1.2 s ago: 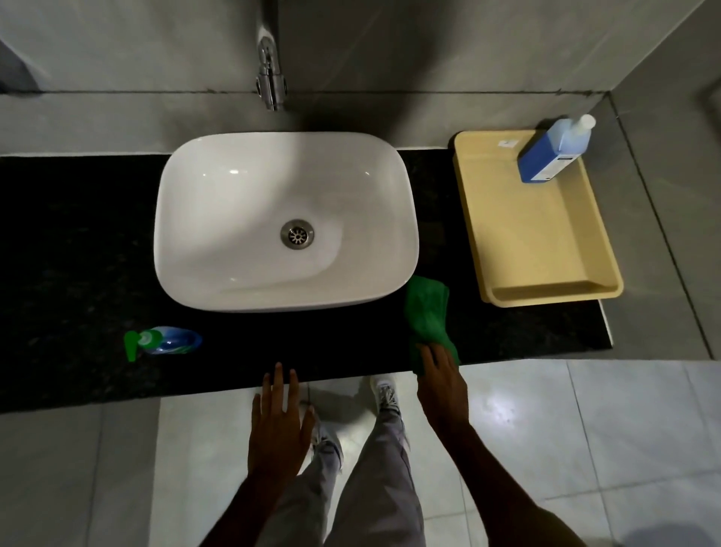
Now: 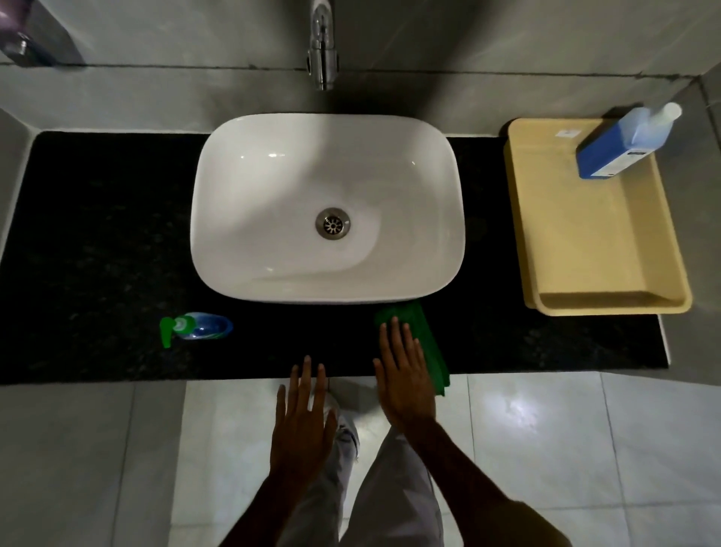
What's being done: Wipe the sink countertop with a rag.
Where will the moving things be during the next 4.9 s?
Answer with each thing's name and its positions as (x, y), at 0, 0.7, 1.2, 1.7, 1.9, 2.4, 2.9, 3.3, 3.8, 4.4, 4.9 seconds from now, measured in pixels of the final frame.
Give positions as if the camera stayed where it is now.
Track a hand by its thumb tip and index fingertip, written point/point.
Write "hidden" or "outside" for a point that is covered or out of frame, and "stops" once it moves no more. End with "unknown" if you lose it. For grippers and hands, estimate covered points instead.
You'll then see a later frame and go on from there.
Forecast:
green cleaning rag: (415, 342) (359, 342) (310, 347) (375, 353) (416, 337) (459, 295) (476, 248) (483, 240) (591, 209) (554, 250) (548, 256)
left hand: (332, 408)/(316, 372) (297, 411)/(275, 375) (271, 420)/(253, 385) (299, 420)/(284, 381) (329, 422)/(319, 379) (386, 398)/(371, 361) (432, 376)/(418, 337) (444, 371)/(428, 334) (509, 336)/(491, 298) (552, 307)/(535, 268) (561, 308)/(536, 268)
right hand: (381, 360)/(391, 328) (330, 357)/(338, 324) (289, 372)/(287, 337) (369, 375)/(370, 341) (391, 341)/(400, 309) (443, 298)/(444, 271) (453, 260)/(467, 229) (475, 256)/(472, 224) (615, 201)/(613, 180) (560, 254)/(556, 236) (556, 270)/(555, 240)

